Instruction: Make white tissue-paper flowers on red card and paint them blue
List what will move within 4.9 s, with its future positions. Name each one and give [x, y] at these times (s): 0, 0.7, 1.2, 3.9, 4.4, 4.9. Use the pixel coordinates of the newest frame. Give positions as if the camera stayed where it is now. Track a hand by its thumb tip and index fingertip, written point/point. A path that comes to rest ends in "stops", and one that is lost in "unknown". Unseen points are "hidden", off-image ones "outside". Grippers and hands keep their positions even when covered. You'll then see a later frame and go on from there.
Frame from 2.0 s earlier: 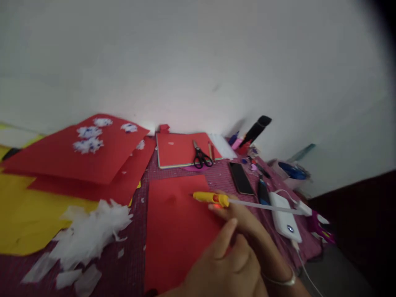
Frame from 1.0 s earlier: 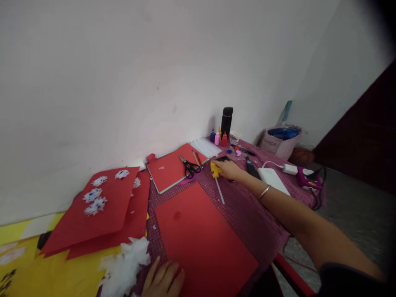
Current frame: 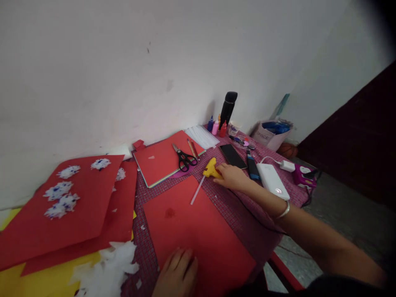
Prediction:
yellow hot glue gun: [212, 169] [219, 173] stops
thin wooden brush: [192, 148] [192, 148] [192, 148] [185, 140] [203, 199] [194, 206]
left hand: [191, 271]/[196, 260] [194, 273]/[198, 263] [196, 275]/[196, 268] [178, 252]/[181, 248] [192, 286]/[193, 282] [131, 267]/[138, 261]
right hand: [215, 176]/[216, 169] [201, 190]/[205, 192] [185, 210]/[187, 212] [181, 139]/[179, 140] [193, 209]/[192, 202] [189, 209]/[187, 211]

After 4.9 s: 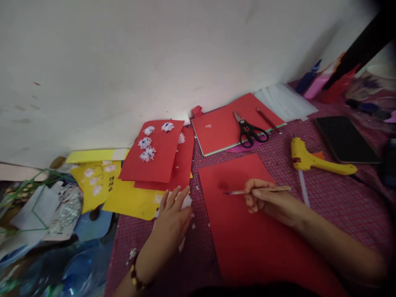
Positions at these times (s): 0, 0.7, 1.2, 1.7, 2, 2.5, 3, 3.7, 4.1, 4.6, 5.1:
thin wooden brush: [258, 191] [264, 210] [252, 218] [253, 211] [256, 209] [252, 206] [250, 205] [252, 160] [239, 169] [253, 164] [248, 202]
small white tissue piece: hidden [212, 209] [218, 211] [217, 208] [218, 213] [222, 217] [225, 224] [227, 177] [221, 180] stops
small white tissue piece: hidden [213, 221] [215, 224] [216, 226] [215, 227] [229, 232] [231, 235] [233, 232] [230, 223] [212, 209] [211, 207]
left hand: [190, 215]/[194, 213] [214, 206]/[212, 203] [217, 208]/[218, 204] [218, 210]/[213, 200] [219, 213]/[219, 213] [217, 220]/[227, 215] [224, 225]/[231, 209] [228, 230]/[236, 220] [229, 225]/[233, 228] [217, 209]/[216, 214] [220, 212]/[220, 211]
right hand: [252, 193]/[249, 193] [252, 207]/[248, 213] [243, 219]/[237, 225] [241, 208]/[238, 214] [241, 212]/[234, 213] [240, 211]/[234, 213] [235, 208]/[235, 214] [236, 167]/[234, 170] [228, 175]/[225, 179] [236, 170]/[232, 175] [227, 206]/[220, 210]

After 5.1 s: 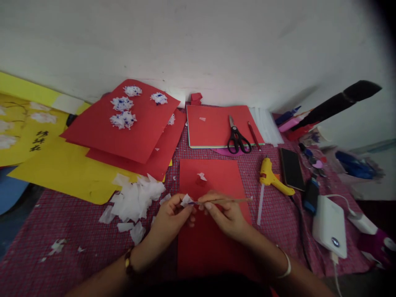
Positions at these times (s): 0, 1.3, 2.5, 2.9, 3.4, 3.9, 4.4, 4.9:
thin wooden brush: [223, 201] [223, 197] [241, 171] [237, 172] [224, 172] [219, 173] [231, 166] [233, 172]
small white tissue piece: [187, 200] [196, 208] [218, 177] [214, 178] [207, 176] [204, 178] stops
left hand: [196, 207]/[194, 205] [197, 210]/[198, 209] [202, 176]/[206, 175] [199, 174]/[200, 177] [199, 169]/[201, 170] [200, 170]/[204, 171] [198, 167]/[201, 167] [157, 206]/[168, 201]
right hand: [207, 203]/[198, 205] [209, 206]/[204, 205] [228, 169]/[225, 174] [222, 172]/[221, 177] [213, 174]/[210, 178] [209, 176]/[205, 179] [218, 167]/[216, 172] [221, 173]/[219, 177]

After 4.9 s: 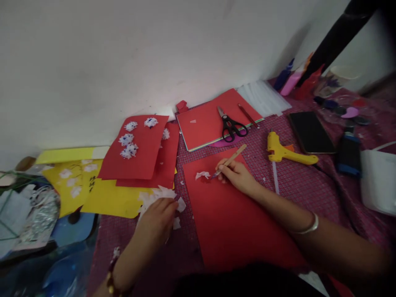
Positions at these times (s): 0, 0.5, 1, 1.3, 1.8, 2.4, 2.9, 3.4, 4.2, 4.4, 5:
thin wooden brush: [229, 162] [237, 163] [229, 179] [228, 179] [228, 177] [225, 180] [227, 180] [229, 184] [224, 179] [225, 180] [231, 167]
small white tissue piece: hidden [189, 187] [199, 188] [200, 187] [200, 190] [199, 194] [200, 193] [206, 195] [209, 199] [209, 199] [209, 184]
left hand: [170, 209]/[179, 203] [190, 189]/[189, 193] [202, 189]/[201, 187] [200, 187]/[200, 185] [198, 189]/[199, 186] [198, 192]/[202, 189] [200, 192]/[202, 189] [206, 196]/[208, 195] [209, 199]/[212, 204] [209, 200]/[212, 201] [191, 180]/[198, 171]
right hand: [217, 166]/[218, 170] [220, 169]/[218, 172] [212, 183]/[210, 190] [212, 182]/[209, 189] [214, 182]/[210, 183] [212, 186]/[209, 187] [210, 187]/[209, 186] [210, 190]/[208, 193] [210, 192]/[213, 197] [210, 191]/[212, 194] [216, 174]/[219, 179]

